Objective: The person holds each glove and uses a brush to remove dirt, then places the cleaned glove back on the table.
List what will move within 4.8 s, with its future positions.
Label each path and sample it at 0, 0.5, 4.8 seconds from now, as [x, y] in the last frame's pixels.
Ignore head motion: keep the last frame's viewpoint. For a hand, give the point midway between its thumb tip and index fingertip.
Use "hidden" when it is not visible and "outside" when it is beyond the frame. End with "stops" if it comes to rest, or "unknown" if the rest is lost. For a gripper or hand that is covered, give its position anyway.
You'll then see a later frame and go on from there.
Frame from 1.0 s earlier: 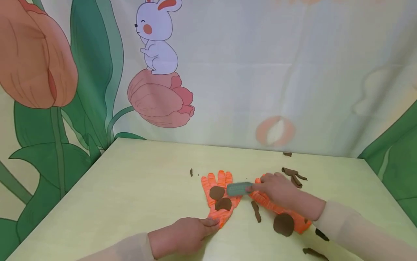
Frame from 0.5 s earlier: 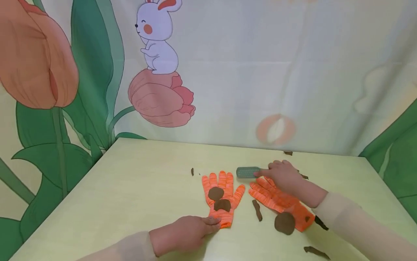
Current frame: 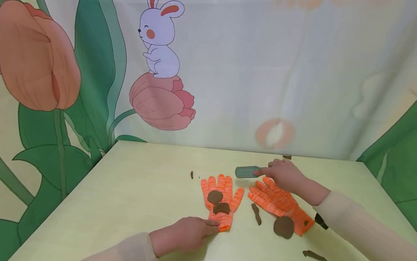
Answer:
green cleaning brush: hidden [234, 201] [217, 194]
brown clay lump: [215, 196] [215, 196] [219, 186]

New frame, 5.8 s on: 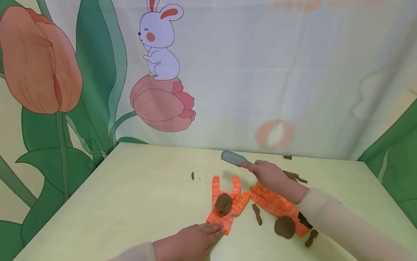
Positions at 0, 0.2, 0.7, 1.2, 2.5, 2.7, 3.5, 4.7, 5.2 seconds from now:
green cleaning brush: [237, 159] [238, 159] [223, 205] [238, 161] [224, 181] [225, 191] [228, 163] [228, 191] [227, 183]
brown clay lump: [223, 202] [220, 193] [220, 193] [220, 193] [221, 193] [221, 193] [222, 193] hidden [226, 201]
left hand: [214, 226] [218, 224] [211, 217] [211, 217] [214, 213] [218, 205] [217, 211] stops
right hand: [237, 165] [237, 165] [227, 198] [236, 169] [229, 182] [229, 187] [230, 171] [233, 184] [231, 179]

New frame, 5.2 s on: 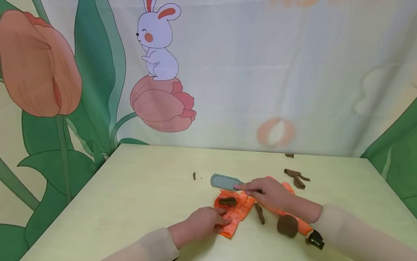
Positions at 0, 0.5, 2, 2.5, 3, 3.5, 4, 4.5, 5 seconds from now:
green cleaning brush: [228, 183] [229, 196] [231, 179] [248, 151] [253, 164] [272, 191] [262, 200] [285, 215] [276, 215]
orange knit glove: [235, 209] hidden [231, 197] stops
orange knit glove: [282, 210] [282, 210] [282, 210] [282, 210] [282, 210] [282, 210] [282, 210] [282, 210] [286, 200]
brown clay lump: [228, 201] [224, 204] hidden [250, 168] stops
brown clay strip: [260, 213] [260, 213] [260, 213] [260, 213] [260, 213] [260, 213] [260, 213] [274, 225] [279, 227]
right hand: [232, 179] [233, 189] [234, 176] [246, 156] [252, 167] [271, 191] [262, 201] [284, 215] [278, 215]

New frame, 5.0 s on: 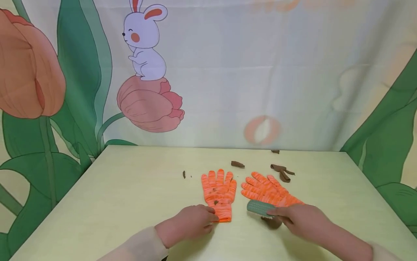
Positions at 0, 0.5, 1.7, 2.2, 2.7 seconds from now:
green cleaning brush: [263, 209] [310, 191] [292, 186] [279, 183] [269, 182]
orange knit glove: [270, 192] [275, 193] [262, 186] [251, 191] [249, 192]
flat brown clay disc: [274, 221] [306, 222] stops
brown clay strip: [266, 220] [299, 220] [299, 220] hidden hidden
left hand: [209, 216] [210, 214] [262, 191] [233, 191] [214, 203]
right hand: [265, 209] [304, 193] [285, 189] [269, 185] [259, 185]

